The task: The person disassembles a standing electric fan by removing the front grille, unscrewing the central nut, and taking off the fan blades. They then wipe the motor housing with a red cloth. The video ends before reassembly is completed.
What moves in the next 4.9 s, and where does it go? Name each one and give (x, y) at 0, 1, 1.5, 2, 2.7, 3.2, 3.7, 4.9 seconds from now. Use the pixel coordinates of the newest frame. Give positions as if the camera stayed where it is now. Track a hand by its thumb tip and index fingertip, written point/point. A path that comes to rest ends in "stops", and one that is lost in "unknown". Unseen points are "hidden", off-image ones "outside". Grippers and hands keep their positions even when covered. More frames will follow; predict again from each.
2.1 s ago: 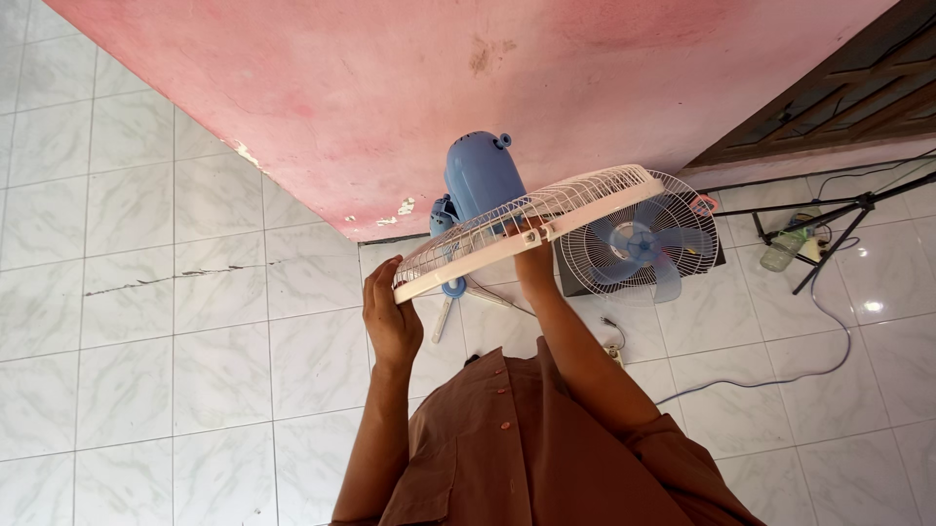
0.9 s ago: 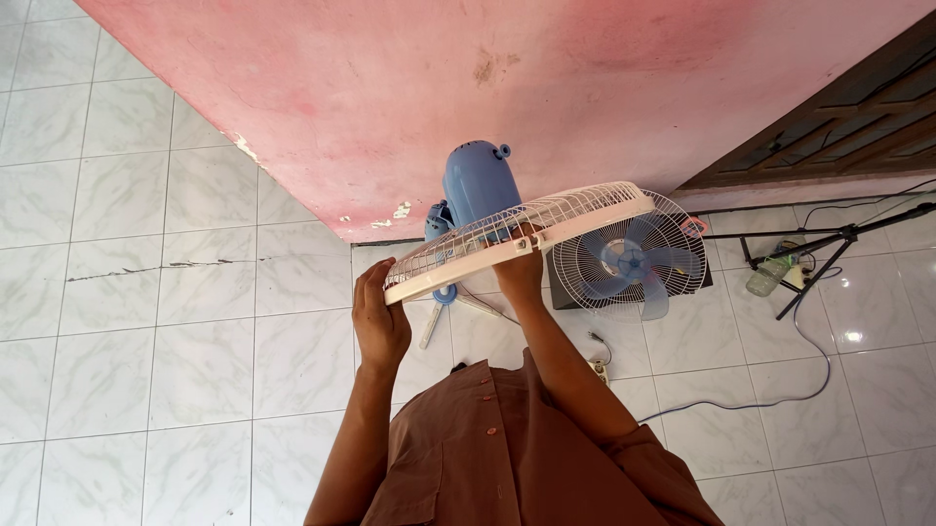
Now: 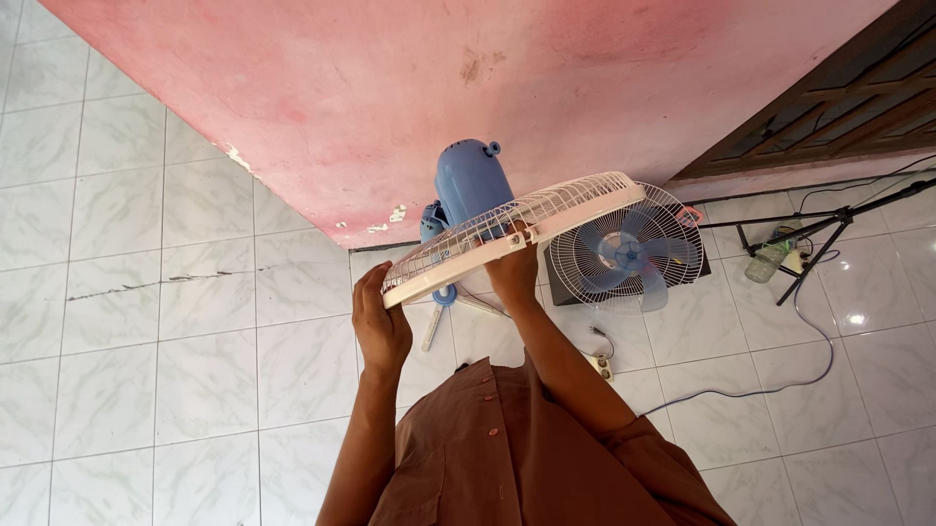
right hand: (478, 246)/(501, 232) (495, 234)/(500, 232) (483, 251)/(498, 226) (491, 238)/(494, 237) (486, 238)/(491, 229) (495, 238)/(508, 223) (469, 253)/(505, 226) (475, 249)/(507, 231)

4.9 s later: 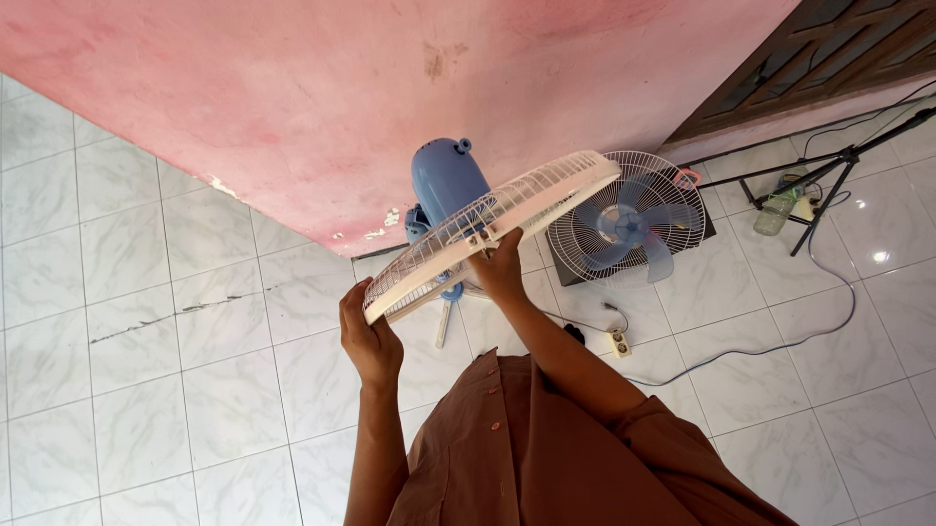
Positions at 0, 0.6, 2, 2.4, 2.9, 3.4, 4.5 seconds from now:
white wire rear fan grille with thick rim: (488, 234) (491, 237) (496, 238) (493, 243) (491, 245) (496, 260) (541, 285)
blue plastic locking nut: hidden hidden hidden hidden (493, 256) (499, 272) (640, 268)
left hand: (370, 304)/(367, 284) (371, 309)/(367, 287) (376, 309)/(370, 287) (373, 310)/(370, 287) (370, 310)/(367, 288) (370, 315)/(371, 294) (436, 342)/(433, 326)
right hand: (463, 248)/(494, 226) (468, 251)/(499, 224) (482, 238)/(482, 233) (464, 257)/(492, 231) (484, 265)/(498, 241) (505, 276)/(502, 252) (662, 260)/(633, 258)

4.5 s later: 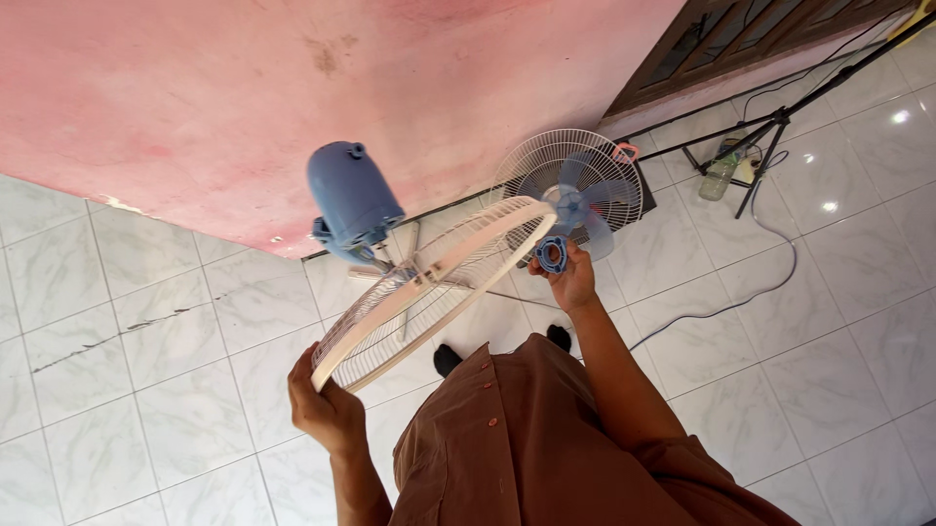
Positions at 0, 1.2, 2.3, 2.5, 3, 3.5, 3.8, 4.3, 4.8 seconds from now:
white wire rear fan grille with thick rim: (429, 292) (550, 226) (566, 201) (573, 202) (588, 193) (585, 193) (583, 200) (576, 205) (568, 200)
blue plastic locking nut: (551, 254) (633, 236) hidden hidden hidden hidden hidden hidden hidden
left hand: (316, 366)/(310, 351) (498, 302)/(486, 298) (517, 240)/(510, 231) (503, 233)/(500, 226) (536, 240)/(512, 239) (582, 284)/(561, 284) (585, 282)/(562, 274) (576, 286)/(574, 263) (568, 275)/(570, 270)
right hand: (572, 244)/(543, 245) (623, 236)/(637, 229) (660, 170)/(644, 170) (658, 188)/(649, 193) (663, 209)/(655, 209) (648, 214)/(644, 214) (643, 218)/(641, 221) (632, 228)/(635, 232) (640, 227)/(635, 226)

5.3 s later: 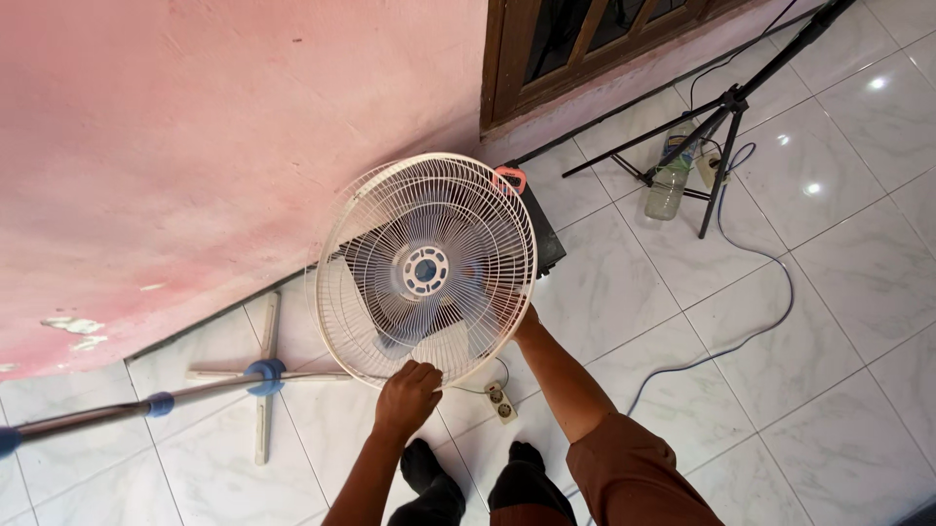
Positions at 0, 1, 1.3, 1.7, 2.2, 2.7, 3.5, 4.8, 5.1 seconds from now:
white wire rear fan grille with thick rim: (426, 270) (440, 268) (433, 252) stops
red cloth: hidden (578, 351) (579, 346) (451, 443) outside outside outside outside outside
standing fan body with blue motor housing: (12, 437) (12, 437) (12, 437) (12, 437) (12, 437) (12, 437) outside outside outside
left hand: (437, 392)/(437, 380) (458, 378)/(450, 360) (461, 397)/(441, 371) outside/(335, 522) outside outside outside outside outside
right hand: (477, 302)/(469, 278) (602, 345)/(611, 330) (605, 350)/(605, 323) (468, 401)/(468, 409) outside outside outside outside outside

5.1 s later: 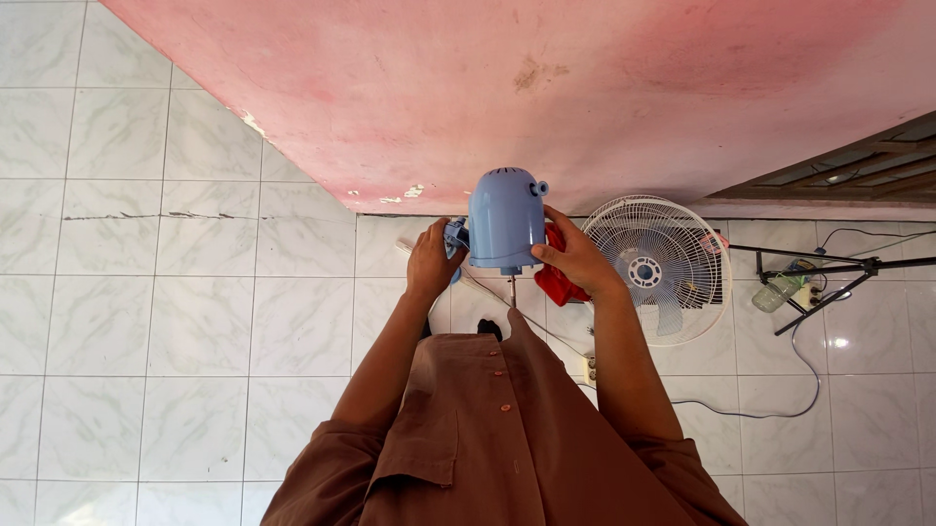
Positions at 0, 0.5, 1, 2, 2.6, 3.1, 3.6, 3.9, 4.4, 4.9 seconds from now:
red cloth: (559, 278) (553, 293) (547, 324) (557, 313) (564, 300) (557, 273) (571, 289) (611, 299) (563, 331) (473, 322)
standing fan body with blue motor housing: (506, 218) (506, 231) (508, 257) (512, 247) (516, 237) (504, 216) (517, 227) (531, 248) stops
left hand: (465, 250)/(446, 220) (465, 250)/(454, 221) (474, 263)/(474, 232) (481, 260)/(471, 223) (488, 253)/(477, 225) (478, 240)/(471, 213) (481, 255)/(473, 215) (466, 253)/(460, 226) (488, 350)/(486, 311) (420, 296)/(428, 307)
right hand: (531, 250)/(540, 208) (518, 273)/(543, 200) (503, 305)/(546, 224) (507, 292)/(557, 215) (511, 278)/(559, 203) (501, 252)/(544, 180) (519, 267)/(556, 199) (621, 255)/(637, 246) (608, 306)/(590, 304) (535, 320)/(511, 330)

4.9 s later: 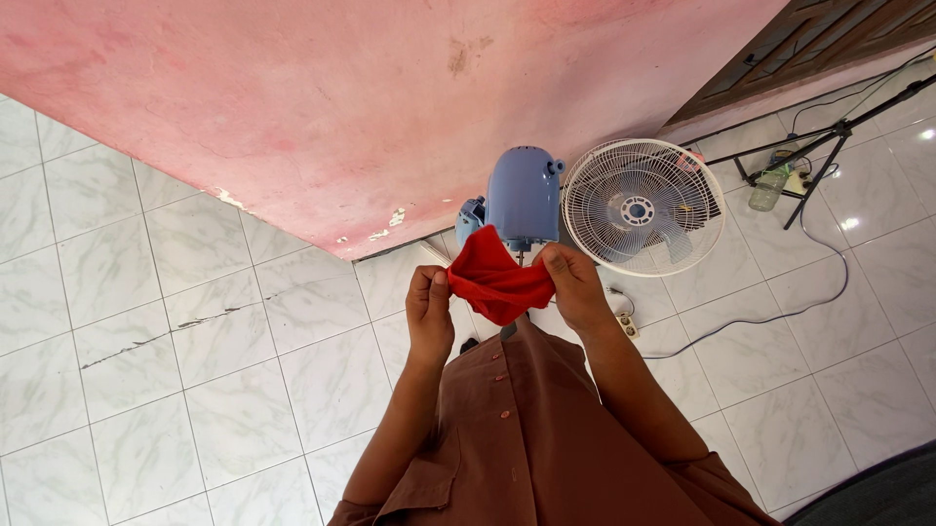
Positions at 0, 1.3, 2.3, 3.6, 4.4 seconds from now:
red cloth: (497, 278) (476, 290) (484, 270) (469, 280) (467, 266)
left hand: (440, 274)/(451, 281) (409, 278)/(407, 272) (395, 271)/(389, 256) (394, 301)/(401, 283) (377, 298)/(408, 272)
right hand: (552, 252)/(535, 273) (525, 283)/(510, 274) (553, 239)/(546, 228) (511, 248)/(498, 240) (512, 229)/(496, 223)

